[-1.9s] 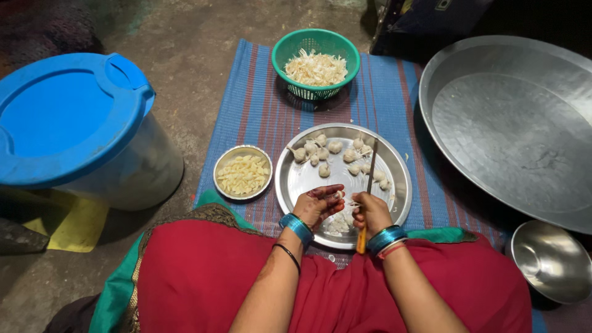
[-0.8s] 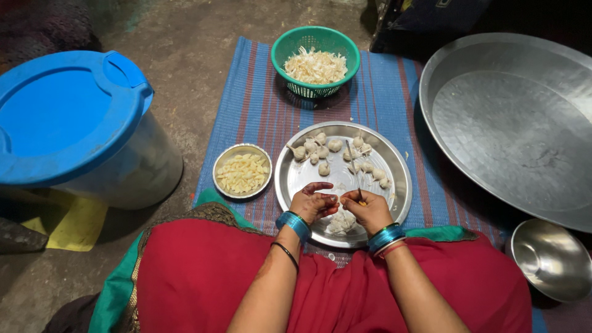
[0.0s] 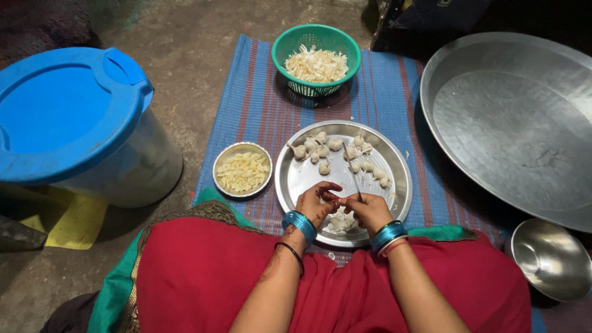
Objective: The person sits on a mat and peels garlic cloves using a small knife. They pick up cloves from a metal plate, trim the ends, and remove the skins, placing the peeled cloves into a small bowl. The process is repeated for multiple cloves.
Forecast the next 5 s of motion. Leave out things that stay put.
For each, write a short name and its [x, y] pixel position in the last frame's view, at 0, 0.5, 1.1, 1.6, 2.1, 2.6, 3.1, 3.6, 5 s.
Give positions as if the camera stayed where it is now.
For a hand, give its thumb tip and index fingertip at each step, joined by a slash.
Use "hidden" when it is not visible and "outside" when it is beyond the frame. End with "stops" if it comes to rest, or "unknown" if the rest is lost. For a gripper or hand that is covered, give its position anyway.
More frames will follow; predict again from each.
garlic clove: hidden hidden hidden hidden hidden hidden hidden [332, 202] [345, 190]
left hand: [337, 206]/[339, 190] [340, 207]/[341, 192] [337, 204]/[337, 193] [338, 201]/[340, 198] [331, 196]/[338, 195] [249, 166]/[246, 163] [294, 177]/[289, 164] [320, 174]/[335, 182] [340, 191]/[345, 192]
right hand: [348, 201]/[342, 203] [351, 204]/[345, 205] [345, 204]/[345, 207] [347, 200]/[347, 202] [345, 198]/[347, 197] [352, 203]/[352, 207] [360, 200]/[356, 206] [344, 200]/[350, 191] [348, 191]/[351, 187]

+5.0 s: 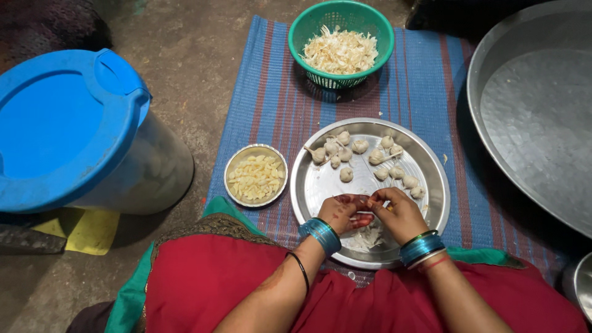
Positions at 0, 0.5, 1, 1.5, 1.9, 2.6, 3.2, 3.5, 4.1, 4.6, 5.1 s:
small knife with orange handle: hidden hidden hidden [384, 183] [386, 182] [378, 186] [371, 186] [410, 182] [499, 174] [385, 179] [388, 174]
garlic clove: [367, 202] [366, 202] [368, 202] [367, 195] [364, 196] [367, 201] [366, 200] [360, 196] [351, 193] [366, 194] hidden
left hand: [362, 202]/[367, 202] [363, 201]/[366, 205] [365, 200]/[366, 204] [363, 196]/[368, 198] [357, 195]/[361, 197] [365, 201]/[363, 203] [366, 206]/[363, 201] [365, 203]/[360, 201] [353, 199]/[358, 191] [360, 195]/[367, 199] [327, 176]/[336, 173]
right hand: [371, 205]/[374, 200] [373, 203]/[374, 197] [376, 203]/[375, 195] [375, 199]/[372, 198] [369, 202]/[368, 194] [373, 200]/[366, 205] [373, 201]/[376, 200] [369, 200]/[371, 200] [483, 162]/[484, 165] [369, 193]/[370, 192] [375, 194]/[372, 181]

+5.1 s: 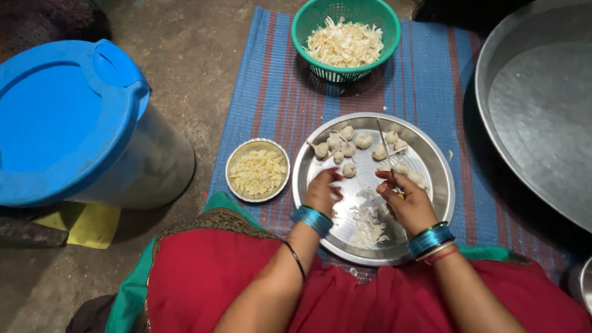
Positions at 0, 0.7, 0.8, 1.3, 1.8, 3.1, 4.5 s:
small knife with orange handle: [391, 170] [354, 195] [352, 197] [345, 210] hidden hidden hidden
garlic clove: hidden hidden [341, 205] [349, 223] [368, 210] hidden hidden
left hand: [329, 172]/[338, 169] [314, 178]/[326, 174] [327, 181]/[343, 184] [338, 188]/[361, 196] [363, 207]/[367, 209] [311, 176]/[308, 173] [351, 223]/[347, 210]
right hand: [378, 191]/[375, 177] [357, 220]/[357, 204] [352, 226]/[351, 209] [353, 235]/[353, 225] [372, 208]/[373, 207] [420, 199]/[415, 208] [399, 214]/[397, 207]

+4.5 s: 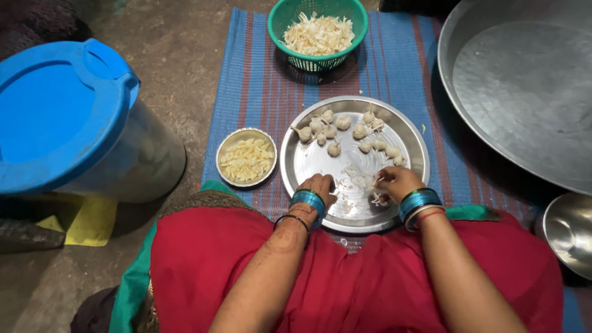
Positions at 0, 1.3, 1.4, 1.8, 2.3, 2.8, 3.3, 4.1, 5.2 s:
small knife with orange handle: hidden [432, 150] [431, 145] [425, 149] [420, 145] [415, 141] [411, 138] [392, 145] [407, 138]
pile of loose garlic skins: [368, 192] [383, 203] [384, 202] hidden hidden hidden [318, 52] hidden hidden
left hand: [335, 199]/[330, 187] [382, 200]/[375, 192] [391, 192]/[388, 178] [370, 212]/[371, 206] [363, 211]/[355, 199] [368, 215]/[359, 219] [319, 36]/[318, 53] [332, 66]/[324, 48] [337, 61]/[332, 60]
right hand: [378, 185]/[376, 180] [414, 162]/[413, 164] [414, 162]/[411, 163] [409, 162]/[408, 164] [404, 162]/[403, 165] [409, 157]/[404, 161] [401, 148]/[396, 154] [389, 157]/[386, 163] [399, 146]/[396, 155]

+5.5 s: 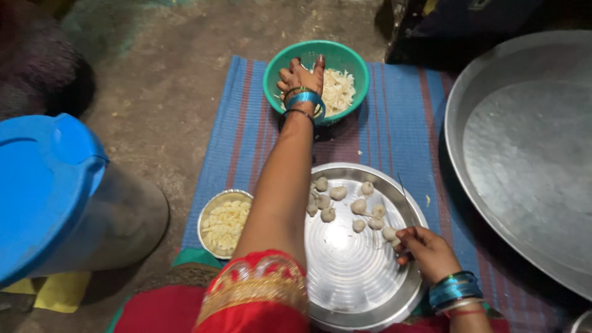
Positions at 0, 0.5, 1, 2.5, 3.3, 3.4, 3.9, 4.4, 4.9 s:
small knife with orange handle: [412, 220] [429, 217] [399, 222] [326, 266] [344, 235] [343, 238] [357, 243] [358, 255] [344, 240]
small garlic bulb: [359, 225] [337, 237] [315, 249] [305, 225] [329, 252] [334, 257] [339, 260] [339, 258] [332, 262]
left hand: [322, 59]/[299, 59] [352, 238]/[361, 233] [319, 255]/[314, 242] [294, 219]/[305, 214] [317, 241]/[329, 239] [329, 249]/[339, 243] [337, 251]/[343, 248] [336, 253]/[341, 248] [329, 248]/[333, 248]
right hand: [401, 235]/[396, 239] [418, 232]/[413, 233] [394, 245]/[402, 234] [335, 286]/[335, 279] [334, 264]/[339, 255] [335, 259]/[339, 256] [344, 255]/[346, 253] [344, 258]/[344, 258] [334, 261]/[334, 257]

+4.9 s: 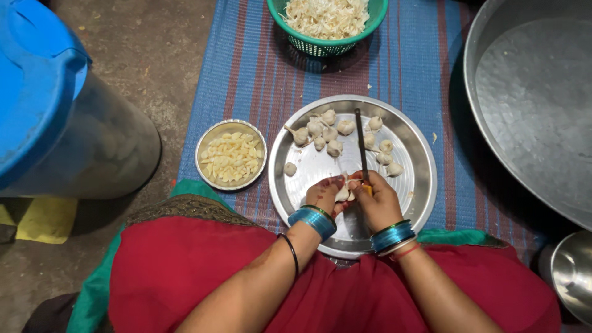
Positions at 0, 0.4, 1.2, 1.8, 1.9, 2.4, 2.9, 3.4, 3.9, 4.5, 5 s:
small knife with orange handle: [364, 165] [360, 170] [369, 168] [356, 170] [353, 173] [350, 173] [353, 169] [361, 168] [348, 172] [356, 178] [356, 170]
small garlic bulb: [345, 191] [343, 188] [353, 185] [343, 167] [341, 166] [341, 170] [345, 169] [347, 169] [343, 171] [348, 169] [344, 163]
left hand: [340, 179]/[343, 180] [332, 175]/[336, 170] [346, 179]/[351, 178] [333, 163]/[337, 165] [335, 162]/[337, 162] [334, 163]/[340, 163] [344, 163]/[350, 165] [342, 165]/[343, 163] [341, 165]/[338, 167] [348, 169]/[347, 167] [340, 172]/[337, 160]
right hand: [352, 184]/[352, 181] [352, 196]/[353, 180] [361, 190]/[359, 181] [363, 184]/[360, 190] [358, 187]/[357, 189] [352, 189]/[358, 189] [353, 184]/[353, 189] [356, 178]/[349, 189] [350, 190]/[353, 189] [351, 186]/[346, 196] [356, 184]/[356, 189]

